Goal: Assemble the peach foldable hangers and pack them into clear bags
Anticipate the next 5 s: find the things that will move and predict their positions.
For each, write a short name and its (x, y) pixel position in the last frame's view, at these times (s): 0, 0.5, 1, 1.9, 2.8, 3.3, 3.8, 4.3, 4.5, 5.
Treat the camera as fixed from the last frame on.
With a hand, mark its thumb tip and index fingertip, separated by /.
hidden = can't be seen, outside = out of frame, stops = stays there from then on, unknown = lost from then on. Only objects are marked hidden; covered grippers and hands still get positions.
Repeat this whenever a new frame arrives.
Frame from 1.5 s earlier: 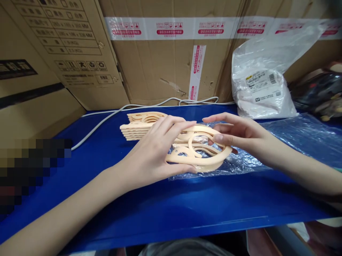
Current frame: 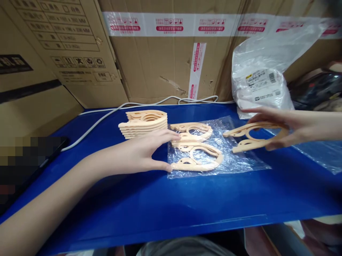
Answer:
peach foldable hanger: (256, 137) (219, 154) (205, 156) (199, 155) stops
peach foldable hanger: (145, 117) (145, 117) (145, 117) (145, 117) (145, 117) (145, 118) (154, 119) (204, 146) (218, 135) (253, 132)
left hand: (174, 168)/(183, 138) (173, 168)/(184, 140) (172, 165)/(184, 140) (175, 170)/(184, 137) (148, 132)/(141, 108) (144, 130)/(141, 111) (155, 135)/(155, 108) (205, 171)/(203, 128) (201, 167)/(197, 116) (195, 170)/(191, 131)
right hand: (264, 140)/(244, 109) (243, 157)/(218, 125) (234, 162)/(209, 128) (226, 157)/(206, 126) (229, 147)/(210, 125) (229, 151)/(209, 127) (230, 123)/(224, 101) (208, 174)/(195, 125) (222, 154)/(211, 109) (257, 141)/(238, 110)

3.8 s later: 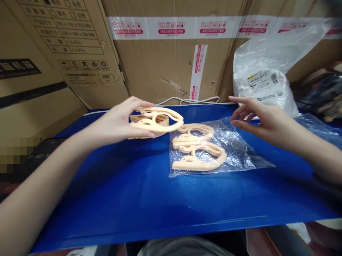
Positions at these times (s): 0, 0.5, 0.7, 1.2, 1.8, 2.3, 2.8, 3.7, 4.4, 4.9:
peach foldable hanger: (156, 119) (204, 145) (218, 135) (254, 133) (249, 135) (255, 136) (227, 139) (200, 142) (194, 138) (194, 138)
left hand: (157, 135)/(157, 109) (206, 171)/(204, 129) (202, 167)/(198, 117) (196, 170)/(193, 131) (198, 171)/(192, 132) unknown
right hand: (231, 124)/(225, 102) (209, 174)/(196, 125) (223, 154)/(212, 110) (258, 142)/(239, 111) (253, 143)/(235, 119) (260, 145)/(240, 119) (236, 150)/(219, 123) (222, 144)/(211, 122) (226, 121)/(221, 109) (224, 141)/(212, 112)

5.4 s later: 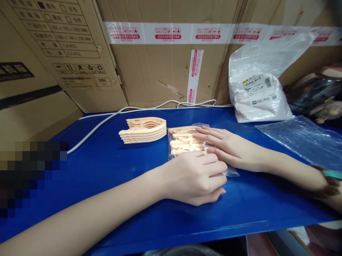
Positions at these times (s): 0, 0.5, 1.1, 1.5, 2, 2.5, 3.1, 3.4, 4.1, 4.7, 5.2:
peach foldable hanger: (191, 143) (189, 126) (180, 114) (179, 113) stops
clear plastic bag with peach hangers: (197, 147) (191, 129) (181, 116) (181, 115) (179, 115) (183, 115) stops
clear plastic bag: (305, 141) (305, 141) (305, 141) (305, 141) (305, 141) (305, 141) (305, 141) (291, 143) (250, 169) (207, 175) (207, 173)
left hand: (228, 190)/(216, 182) (218, 171)/(215, 160) (216, 172)/(217, 163) (217, 171)/(217, 164) (216, 172)/(216, 163) (214, 169)/(215, 161) (214, 169)/(214, 158) (213, 170)/(213, 158) (217, 163)/(204, 155) (176, 156)/(173, 147) (183, 164)/(182, 144)
right hand: (209, 153)/(193, 137) (195, 132)/(190, 120) (177, 118)/(177, 106) (178, 119)/(176, 107) (176, 120)/(176, 105) (189, 95)/(186, 94) unknown

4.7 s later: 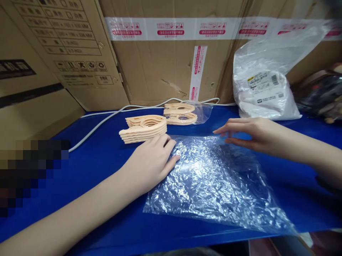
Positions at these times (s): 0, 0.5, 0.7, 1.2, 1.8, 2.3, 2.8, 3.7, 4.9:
clear plastic bag: (213, 178) (214, 175) (214, 174) (211, 172) (211, 170) (209, 172) (210, 174) (211, 173) (213, 172)
left hand: (179, 155)/(175, 146) (186, 164)/(184, 143) (192, 180)/(184, 144) unknown
right hand: (226, 141)/(215, 136) (224, 133)/(215, 130) (221, 132)/(212, 126) (227, 152)/(237, 151) (224, 164)/(204, 155) (214, 195)/(187, 157) (215, 201)/(187, 151) (217, 202)/(188, 167) (227, 178)/(201, 163)

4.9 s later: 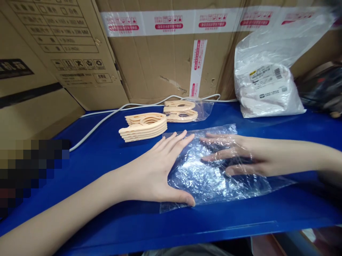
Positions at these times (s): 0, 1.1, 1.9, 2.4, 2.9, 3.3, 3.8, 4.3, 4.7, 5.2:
peach foldable hanger: (144, 120) (143, 120) (167, 136) (200, 155) (210, 139) (213, 144) (263, 124) (231, 145) (217, 146) (196, 146)
clear plastic bag: (213, 168) (210, 169) (204, 169) stops
right hand: (228, 175)/(202, 160) (241, 164)/(228, 167) (240, 128)/(228, 132) (217, 184)/(202, 131) (224, 159)/(210, 114) (217, 168)/(205, 124) (266, 133)/(246, 105) (236, 156)/(217, 120) (227, 155)/(216, 110) (216, 152)/(206, 122)

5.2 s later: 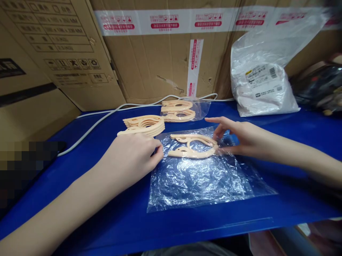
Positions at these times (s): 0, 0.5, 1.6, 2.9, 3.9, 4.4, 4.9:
peach foldable hanger: (193, 146) (184, 144) (177, 146) stops
peach foldable hanger: (143, 123) (143, 123) (143, 124) (138, 122) (257, 125) (228, 168) (205, 175)
left hand: (160, 148)/(158, 150) (166, 152)/(160, 146) (147, 139)/(143, 112) (139, 132)/(135, 109) (166, 149)/(172, 142) (167, 154)/(174, 145) (160, 198)/(175, 144)
right hand: (214, 151)/(203, 122) (207, 147)/(201, 122) (218, 154)/(201, 121) (223, 134)/(207, 116) (257, 132)/(243, 103) (244, 183)/(212, 142) (234, 181)/(206, 140)

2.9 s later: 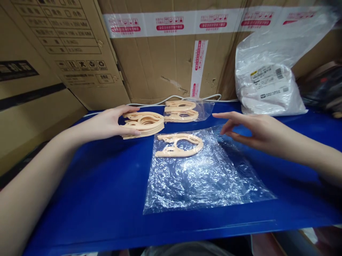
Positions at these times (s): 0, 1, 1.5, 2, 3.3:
peach foldable hanger: (142, 122) (261, 127) (230, 168) (207, 174) (185, 176)
left hand: (143, 131)/(139, 109) (169, 148)/(175, 141) (170, 153)/(177, 145) (162, 195)/(178, 143) (172, 198)/(177, 144)
right hand: (226, 135)/(210, 116) (261, 134)/(247, 104) (247, 184)/(215, 142) (236, 181)/(209, 140) (215, 170)/(198, 142)

